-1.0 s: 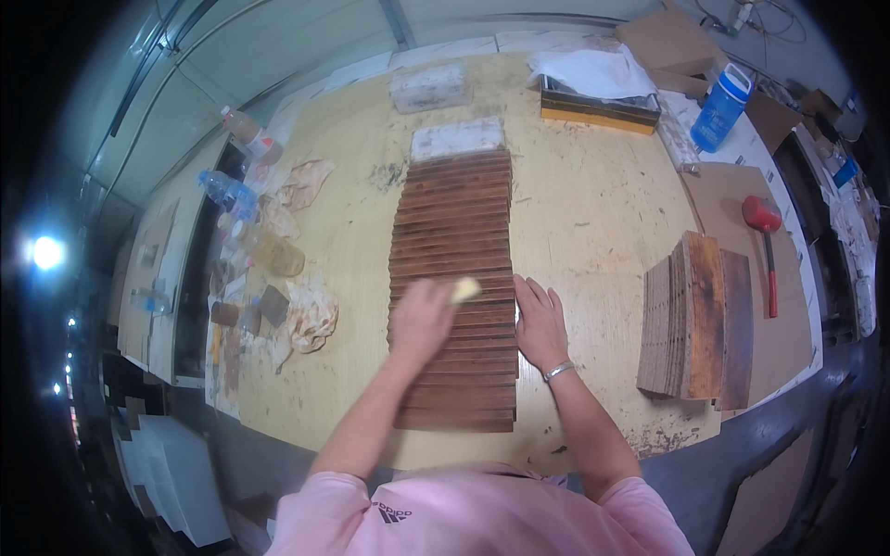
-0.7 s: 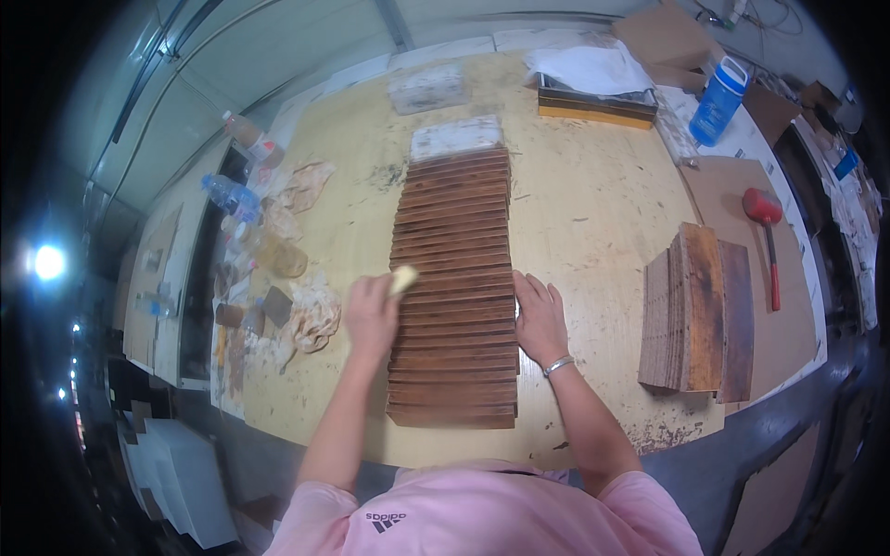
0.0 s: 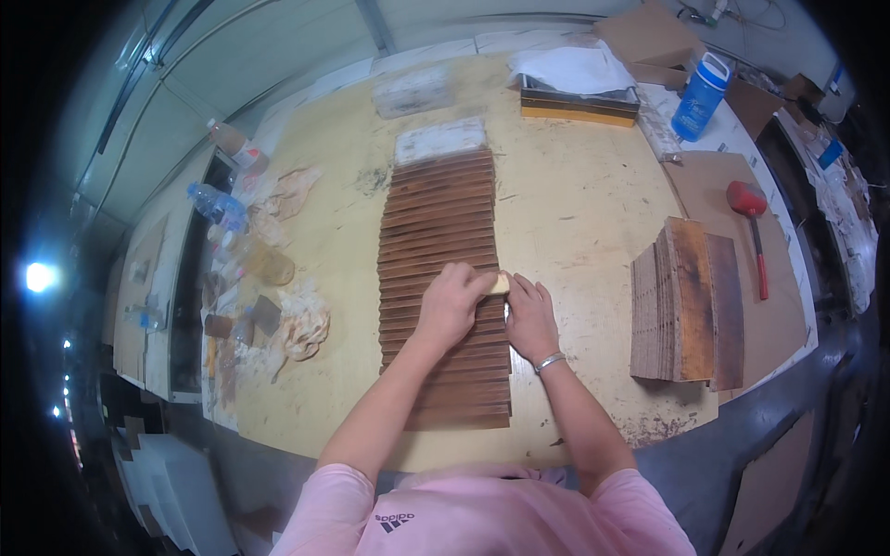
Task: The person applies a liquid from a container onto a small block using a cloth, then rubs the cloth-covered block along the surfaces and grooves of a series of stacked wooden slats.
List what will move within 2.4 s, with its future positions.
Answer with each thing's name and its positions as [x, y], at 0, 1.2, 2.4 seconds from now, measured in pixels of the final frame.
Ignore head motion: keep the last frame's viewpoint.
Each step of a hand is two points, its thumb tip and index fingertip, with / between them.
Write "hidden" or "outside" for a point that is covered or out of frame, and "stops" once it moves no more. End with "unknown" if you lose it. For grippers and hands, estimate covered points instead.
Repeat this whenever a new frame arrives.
small pale yellow block: [498, 284] [427, 301] [436, 311]
left hand: [469, 294]/[483, 278] [409, 314]/[417, 297] [425, 325]/[427, 305]

